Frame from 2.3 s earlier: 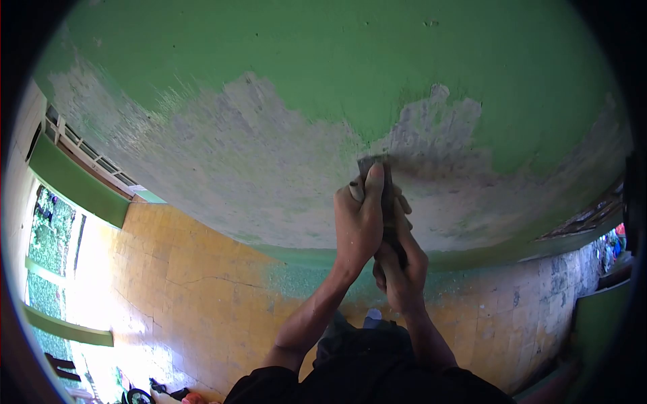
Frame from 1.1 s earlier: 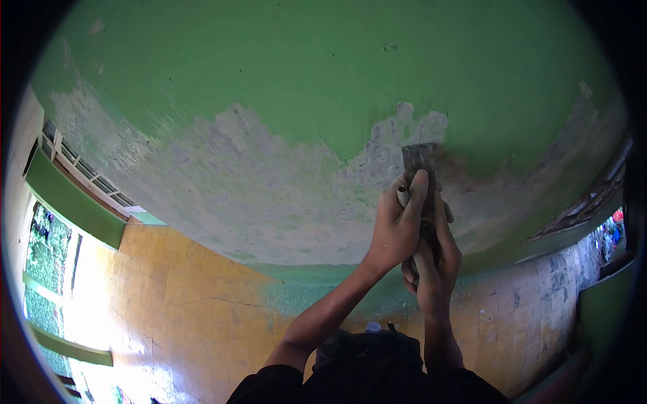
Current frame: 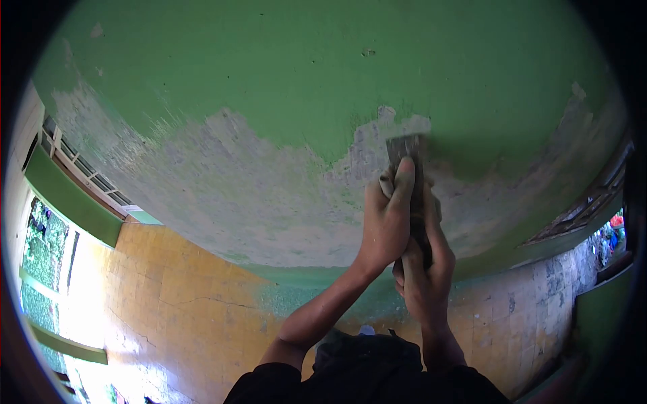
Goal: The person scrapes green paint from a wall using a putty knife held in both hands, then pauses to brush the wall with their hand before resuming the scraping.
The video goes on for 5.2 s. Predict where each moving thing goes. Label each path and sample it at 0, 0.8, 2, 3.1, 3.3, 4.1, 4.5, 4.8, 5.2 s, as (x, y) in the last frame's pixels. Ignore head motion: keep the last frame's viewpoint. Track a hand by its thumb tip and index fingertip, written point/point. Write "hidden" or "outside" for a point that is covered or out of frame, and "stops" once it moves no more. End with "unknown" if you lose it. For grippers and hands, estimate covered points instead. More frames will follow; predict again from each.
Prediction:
metal putty knife: (416, 197) (429, 185) (433, 172) (426, 196) (427, 183) (356, 301) (342, 229) (338, 221) (340, 218)
small roll of sandpaper: (386, 184) (397, 162) (398, 137) (395, 170) (394, 151) (337, 295) (312, 212) stops
left hand: (407, 158)/(426, 184) (418, 141)/(438, 171) (419, 124)/(434, 159) (414, 144)/(427, 180) (414, 137)/(427, 172) (346, 281)/(353, 296) (322, 190)/(344, 209) (321, 181)/(338, 202) (322, 186)/(339, 206)
right hand: (412, 239)/(423, 185) (420, 230)/(433, 173) (418, 220)/(435, 163) (419, 227)/(432, 176) (420, 227)/(428, 176) (360, 320)/(361, 290) (342, 262)/(348, 221) (339, 255)/(345, 214) (342, 250)/(347, 208)

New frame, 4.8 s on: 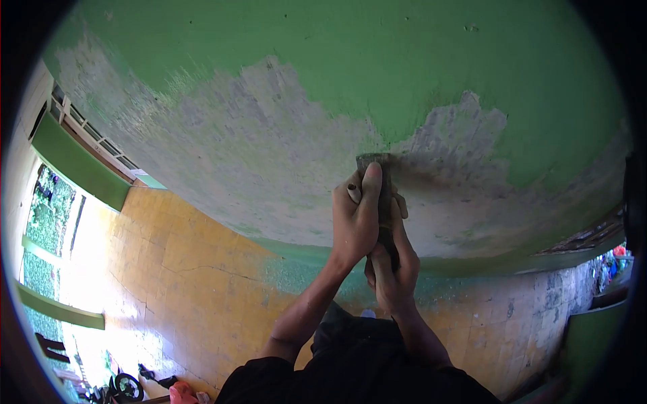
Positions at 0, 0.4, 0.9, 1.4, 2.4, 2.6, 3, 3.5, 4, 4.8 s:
metal putty knife: (384, 210) (385, 206) (386, 207) (392, 188) (401, 205) (405, 195) (411, 185) (422, 207) (430, 190) (431, 196)
small roll of sandpaper: (354, 193) (357, 196) (358, 201) (356, 179) (371, 199) (372, 184) (375, 170) (396, 188) (399, 166) (401, 171)
left hand: (373, 163)/(388, 189) (373, 169)/(387, 193) (374, 169)/(391, 192) (376, 152)/(394, 178) (390, 168)/(403, 195) (392, 157)/(405, 186) (397, 145)/(408, 175) (420, 164)/(425, 197) (424, 147)/(429, 187) (426, 154)/(431, 192)
right hand: (378, 248)/(389, 203) (381, 242)/(392, 196) (379, 244)/(390, 197) (383, 233)/(396, 181) (392, 242)/(404, 195) (395, 233)/(408, 182) (402, 229)/(416, 173) (404, 247)/(427, 198) (411, 242)/(434, 187) (411, 240)/(434, 189)

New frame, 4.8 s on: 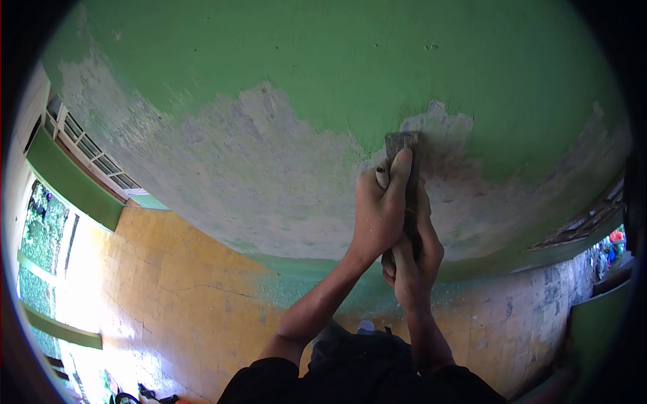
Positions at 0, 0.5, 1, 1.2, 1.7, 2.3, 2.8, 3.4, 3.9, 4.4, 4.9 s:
metal putty knife: (410, 197) (410, 197) (404, 295) (426, 354) (412, 338) (403, 369) (423, 374) (447, 379) (478, 311) (540, 223) (546, 215)
small roll of sandpaper: (382, 177) (382, 173) hidden hidden hidden hidden hidden (363, 360) (397, 332) (529, 215) (538, 204)
left hand: (403, 160)/(410, 193) (403, 151)/(410, 187) (320, 296)/(323, 300) (295, 359)/(292, 358) (322, 319)/(317, 321) (302, 348)/(300, 351) (297, 368)/(295, 373) (368, 359)/(365, 360) (403, 330)/(401, 323) (542, 202)/(544, 203) (549, 188)/(548, 204)
right hand: (396, 238)/(413, 191) (397, 232)/(414, 184) (403, 308)/(407, 294) (422, 349)/(421, 357) (407, 345)/(410, 344) (396, 370)/(398, 369) (399, 402)/(397, 403) (442, 385)/(442, 379) (477, 322)/(481, 304) (534, 246)/(543, 212) (537, 237)/(546, 203)

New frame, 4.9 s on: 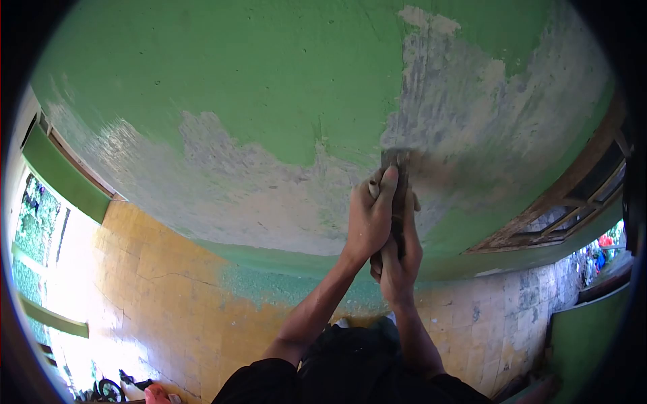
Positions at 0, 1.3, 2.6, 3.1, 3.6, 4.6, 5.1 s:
right hand: (386, 232)/(406, 189) (384, 243)/(405, 202) (388, 239)/(406, 196) (387, 239)/(405, 200) (390, 237)/(407, 197) (391, 238)/(408, 198) (391, 235)/(407, 191)

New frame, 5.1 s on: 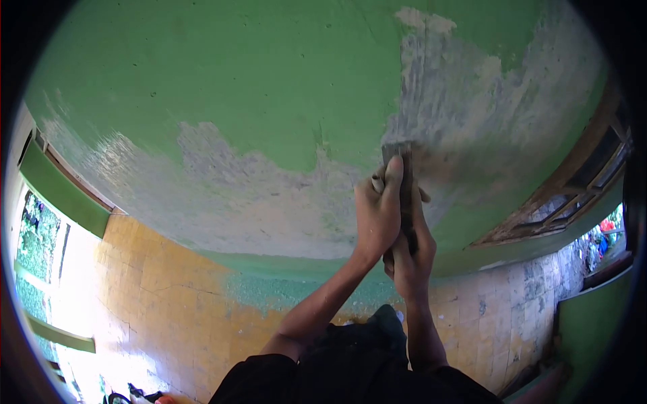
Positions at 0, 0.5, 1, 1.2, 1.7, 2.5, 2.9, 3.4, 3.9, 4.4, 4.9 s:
metal putty knife: (405, 202) (394, 210) (388, 212) (388, 215) (385, 207) (380, 192) (375, 194) (403, 208) (396, 205) stops
small roll of sandpaper: (377, 183) (367, 190) (360, 197) (360, 202) (354, 193) (346, 176) (341, 181) (371, 225) (372, 194) (368, 190) (368, 189)
left hand: (395, 160)/(412, 188) (385, 168)/(401, 191) (380, 175)/(395, 193) (379, 178)/(396, 193) (372, 173)/(390, 188) (365, 158)/(387, 173) (361, 157)/(385, 173) (385, 201)/(396, 198) (387, 171)/(406, 190) (386, 168)/(401, 195) (386, 166)/(398, 193)
right hand: (396, 236)/(409, 191) (386, 241)/(400, 197) (383, 237)/(395, 194) (381, 238)/(394, 195) (377, 240)/(390, 193) (371, 231)/(384, 182) (370, 229)/(384, 180) (400, 242)/(405, 209) (388, 234)/(404, 192) stops

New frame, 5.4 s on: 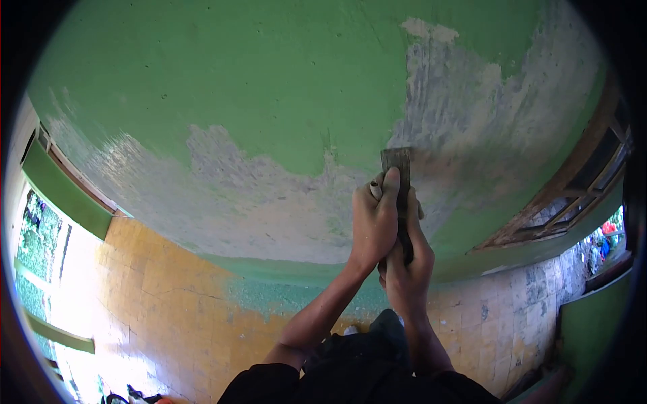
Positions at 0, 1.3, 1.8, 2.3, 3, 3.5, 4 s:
metal putty knife: (402, 206) (406, 206) (404, 197) (395, 255) (388, 287) (394, 232) (390, 227)
small roll of sandpaper: (376, 190) (378, 186) (375, 178) (356, 251) (345, 288) (367, 227) (367, 212)
left hand: (392, 169)/(406, 198) (396, 168)/(407, 200) (392, 157)/(406, 188) (296, 387)/(296, 385) (344, 281)/(347, 290) (381, 213)/(397, 214) (381, 193)/(396, 205)
right hand: (394, 243)/(408, 200) (398, 236)/(409, 194) (398, 230)/(412, 185) (435, 357)/(437, 357) (392, 297)/(391, 284) (389, 255)/(403, 221) (387, 243)/(400, 209)

